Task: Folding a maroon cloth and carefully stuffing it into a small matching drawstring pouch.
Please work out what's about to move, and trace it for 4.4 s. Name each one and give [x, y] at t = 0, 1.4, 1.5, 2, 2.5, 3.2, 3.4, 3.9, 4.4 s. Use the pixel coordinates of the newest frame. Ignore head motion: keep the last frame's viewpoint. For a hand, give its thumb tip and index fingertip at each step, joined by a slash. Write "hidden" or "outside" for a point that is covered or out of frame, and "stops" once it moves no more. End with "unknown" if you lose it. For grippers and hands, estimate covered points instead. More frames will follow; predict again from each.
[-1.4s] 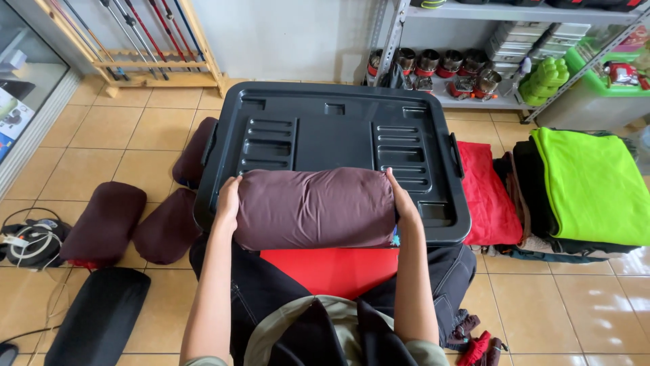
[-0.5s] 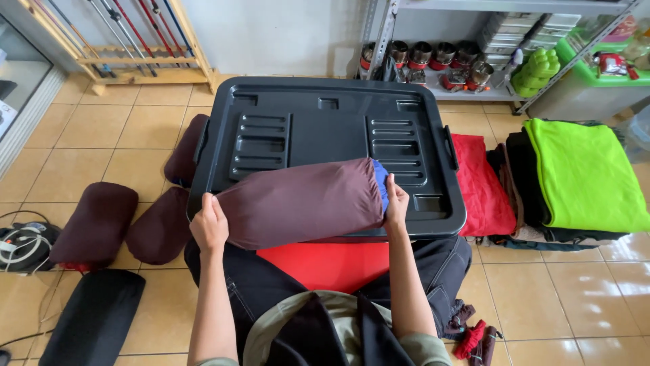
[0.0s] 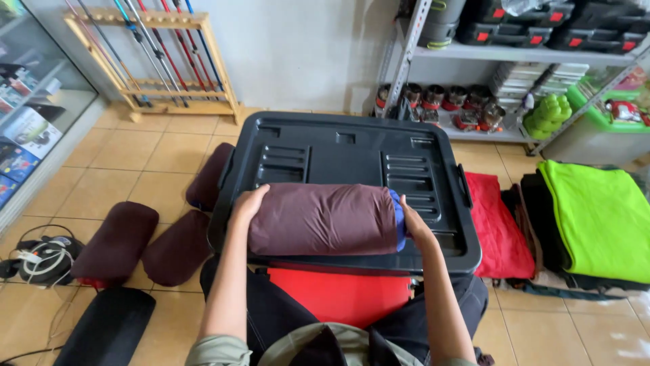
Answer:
maroon drawstring pouch: [322, 219] [325, 228] [324, 230] [337, 217] [320, 223] [325, 230] [330, 222] [330, 218] [316, 217]
rolled blue sleeping bag: [398, 220] [402, 230] [400, 233] [405, 230] [400, 222] [406, 237] [410, 232] [399, 223] [394, 223]
left hand: [266, 185]/[260, 198] [252, 205]/[259, 209] [257, 205]/[268, 209] [263, 198]/[265, 192] [244, 207]/[246, 210] [268, 188]/[270, 194] [274, 182]/[273, 183] [264, 193]/[269, 200] [250, 202]/[248, 206]
right hand: [403, 191]/[395, 204] [414, 209]/[409, 211] [415, 199]/[404, 205] [417, 196]/[412, 209] [415, 206]/[410, 211] [416, 202]/[412, 214] [424, 196]/[421, 217] [408, 200]/[405, 204] [411, 206]/[407, 209]

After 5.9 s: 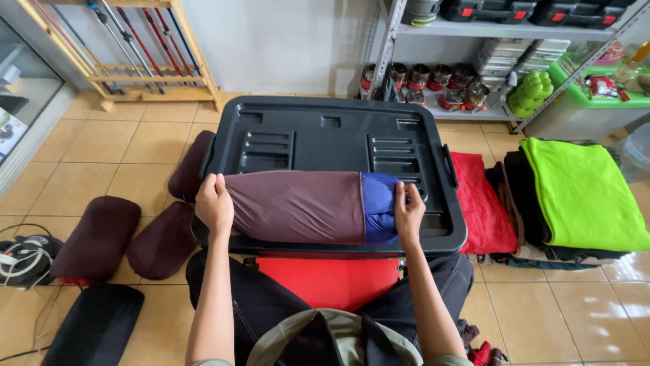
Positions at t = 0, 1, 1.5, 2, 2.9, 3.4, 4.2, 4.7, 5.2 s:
rolled blue sleeping bag: [379, 208] [371, 217] [377, 221] [376, 212] [368, 221] [374, 213] [369, 221] [370, 205] [370, 209]
left hand: [223, 177]/[227, 190] [270, 178]/[272, 176] [242, 205]/[245, 201] [250, 188]/[256, 193] [258, 181]/[257, 185] [261, 189]/[258, 195] [243, 184]/[234, 177] [259, 196]/[259, 192] [245, 185]/[243, 189]
right hand: [399, 186]/[395, 194] [378, 179]/[387, 181] [383, 193]/[395, 192] [392, 194]/[392, 206] [388, 196]/[386, 198] [384, 184]/[392, 186] [388, 203]/[392, 206] [399, 184]/[396, 195] [386, 189]/[393, 203]

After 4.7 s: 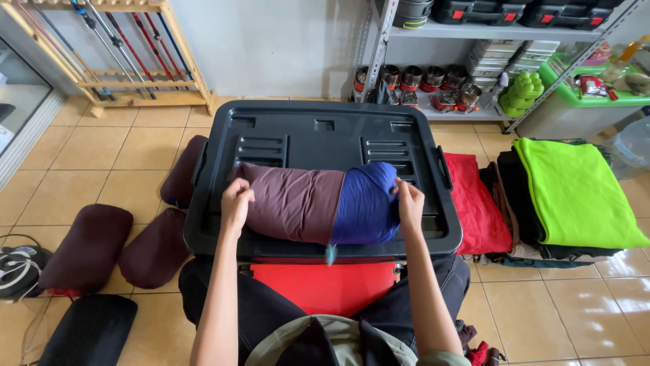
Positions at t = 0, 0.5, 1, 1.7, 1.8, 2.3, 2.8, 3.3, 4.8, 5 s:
rolled blue sleeping bag: [366, 203] [366, 207] [363, 210] [362, 202] [360, 209] [357, 210] [359, 215] [363, 208] [358, 216] [355, 209]
left hand: [254, 195]/[254, 191] [239, 183]/[238, 188] [242, 190]/[239, 169] [258, 180]/[260, 179] [269, 184]/[263, 183] [243, 196]/[245, 194] [272, 174]/[265, 184] [275, 185]/[262, 190] [270, 192]/[264, 184] [271, 193]/[267, 181]
right hand: [395, 182]/[392, 193] [381, 186]/[389, 201] [386, 201]/[413, 177] [375, 191]/[386, 187] [373, 195]/[385, 195] [389, 199]/[398, 206] [382, 178]/[399, 181] [391, 183]/[404, 195] [394, 191]/[405, 178] [388, 190]/[388, 184]

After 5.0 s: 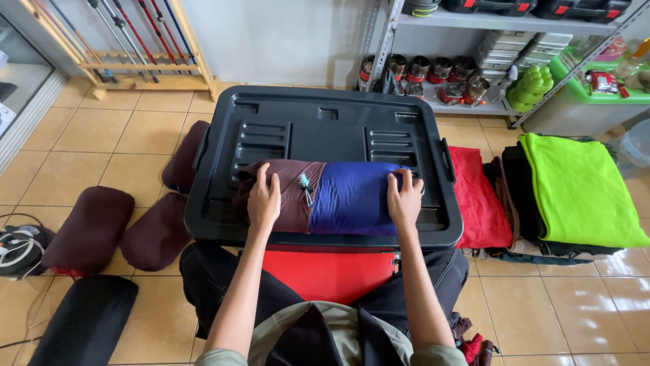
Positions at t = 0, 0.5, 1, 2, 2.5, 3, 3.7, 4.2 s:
maroon drawstring pouch: [287, 195] [262, 194] [266, 197] [230, 189] [220, 201] [256, 189] stops
rolled blue sleeping bag: [357, 198] [343, 200] [345, 205] [326, 197] [335, 195] [349, 197] [367, 177] [370, 173]
left hand: [273, 180]/[268, 168] [240, 188]/[244, 190] [280, 160]/[271, 160] [210, 185]/[212, 189] [268, 188]/[248, 172] [322, 194]/[298, 181] [334, 185]/[312, 183] [351, 199]/[344, 174]
right hand: [391, 179]/[391, 174] [392, 186]/[399, 182] [394, 169]/[402, 181] [390, 177]/[397, 189] [398, 177]/[411, 181] [399, 201]/[407, 196] [386, 232]/[395, 213] [373, 198]/[383, 164]

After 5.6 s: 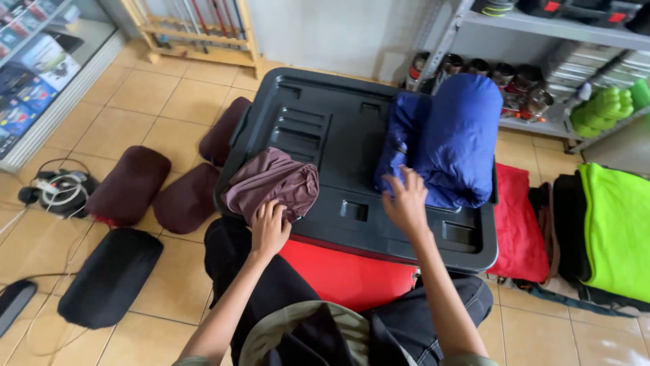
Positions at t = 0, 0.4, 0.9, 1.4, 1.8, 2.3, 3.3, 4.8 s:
maroon drawstring pouch: [272, 186] [258, 200] [286, 227] [324, 245] [376, 279] [397, 345] [353, 225] [320, 89]
left hand: [287, 221]/[287, 209] [286, 237]/[287, 227] [302, 201]/[302, 200] [286, 153]/[299, 157] [298, 159]/[320, 164] [317, 185]/[317, 160] [302, 261]/[305, 259] [241, 90]/[254, 88]
right hand: [385, 195]/[386, 178] [300, 240]/[292, 224] [322, 269]/[322, 267] [392, 250]/[394, 241] [453, 229]/[458, 225] [475, 237]/[490, 243] [397, 269]/[393, 253] [413, 117]/[405, 106]

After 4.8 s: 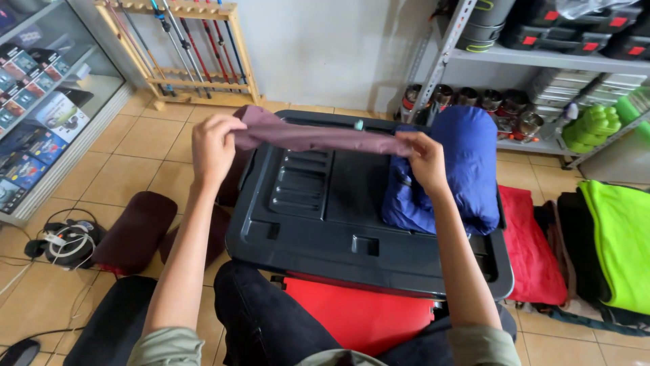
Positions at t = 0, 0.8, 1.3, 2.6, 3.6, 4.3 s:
maroon drawstring pouch: [320, 136] [322, 178] [320, 182] [320, 181] [328, 185] [334, 238]
left hand: [234, 133]/[247, 131] [321, 182]/[320, 165] [320, 187]/[318, 173] [323, 187]/[324, 161] [304, 187]/[305, 174] [256, 255]/[256, 249]
right hand: [407, 146]/[397, 136] [326, 186]/[328, 167] [324, 192]/[329, 175] [330, 170]/[332, 154] [317, 212]/[323, 187] [407, 285]/[403, 276]

